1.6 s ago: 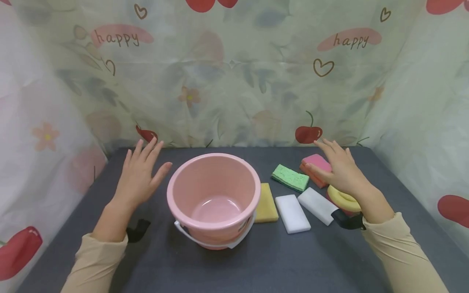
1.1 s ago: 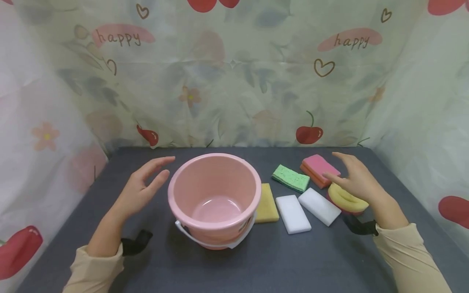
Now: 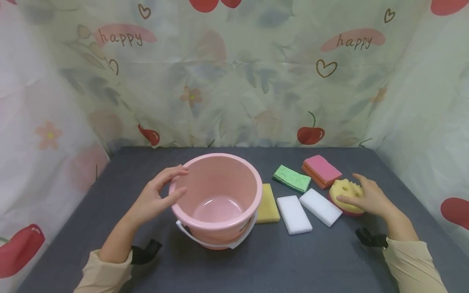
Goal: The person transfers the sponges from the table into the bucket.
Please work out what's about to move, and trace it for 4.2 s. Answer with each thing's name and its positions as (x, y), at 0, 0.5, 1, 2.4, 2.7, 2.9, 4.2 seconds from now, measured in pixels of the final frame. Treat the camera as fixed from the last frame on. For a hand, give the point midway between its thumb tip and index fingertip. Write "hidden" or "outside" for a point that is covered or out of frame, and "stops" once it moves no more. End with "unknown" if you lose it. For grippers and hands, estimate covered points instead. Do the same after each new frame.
yellow smiley-face sponge: (347, 195) (347, 195) (346, 195) (345, 178) (340, 174) (336, 171) (299, 159)
right hand: (342, 183) (341, 188) (340, 189) (338, 172) (333, 169) (329, 167) (295, 157)

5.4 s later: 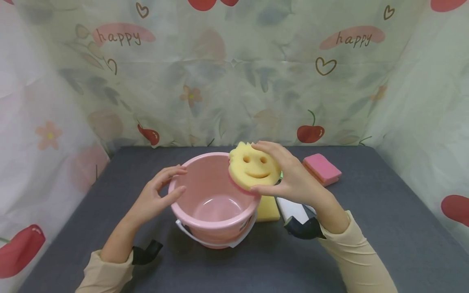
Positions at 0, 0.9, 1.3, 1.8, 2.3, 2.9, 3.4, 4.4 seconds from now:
yellow smiley-face sponge: (254, 167) (228, 184) (225, 187) (221, 206) stops
right hand: (251, 168) (227, 182) (224, 185) (224, 187) (238, 182) (271, 165) (299, 154) (323, 166)

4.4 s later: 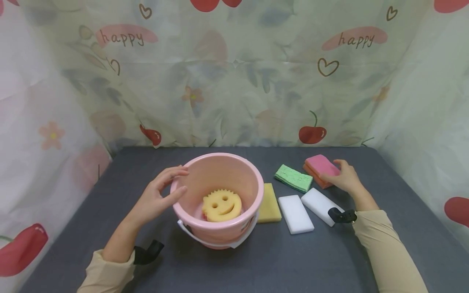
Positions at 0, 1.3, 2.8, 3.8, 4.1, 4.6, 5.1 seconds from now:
pink and orange sponge: (322, 170) (323, 166) (314, 150) (291, 146) (280, 148) (262, 154) (245, 158)
right hand: (325, 167) (327, 165) (320, 152) (298, 150) (290, 153) (275, 160) (260, 164)

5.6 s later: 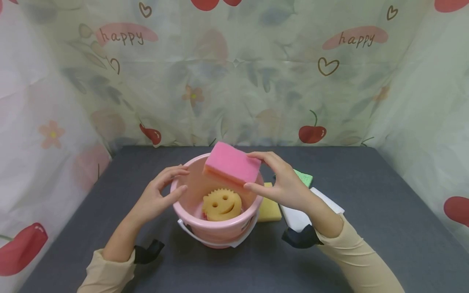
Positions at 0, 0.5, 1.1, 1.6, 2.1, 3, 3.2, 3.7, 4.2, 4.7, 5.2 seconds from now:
pink and orange sponge: (232, 165) (227, 172) (224, 175) (227, 200) stops
right hand: (247, 171) (241, 175) (237, 176) (238, 175) (256, 168) (294, 161) (297, 162) (298, 168) (297, 175) stops

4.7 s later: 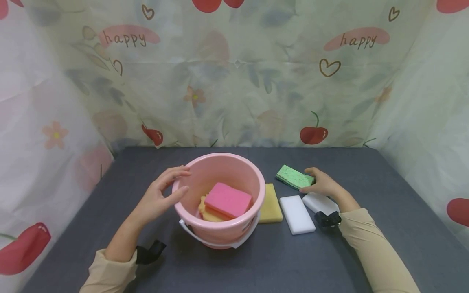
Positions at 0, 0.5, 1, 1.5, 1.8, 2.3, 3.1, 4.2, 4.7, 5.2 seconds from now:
green scouring sponge: (295, 177) (295, 177) (294, 177) (297, 170) (298, 166) (299, 159) (295, 152) (283, 147) (274, 148) (260, 155)
right hand: (300, 180) (301, 178) (301, 175) (304, 171) (305, 168) (306, 162) (303, 155) (294, 153) (287, 155) (277, 161)

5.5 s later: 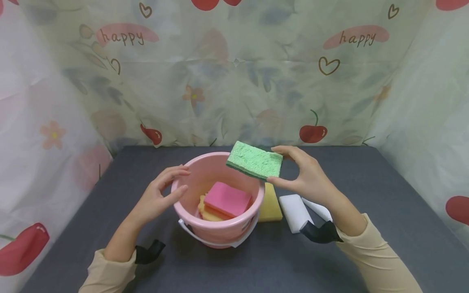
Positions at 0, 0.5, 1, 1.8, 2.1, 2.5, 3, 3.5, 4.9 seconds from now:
green scouring sponge: (254, 161) (240, 173) (228, 182) (218, 190) (218, 197) (216, 208) hidden hidden hidden
right hand: (270, 165) (254, 176) (243, 184) (233, 190) (230, 192) (224, 197) (242, 182) (269, 171) (265, 202)

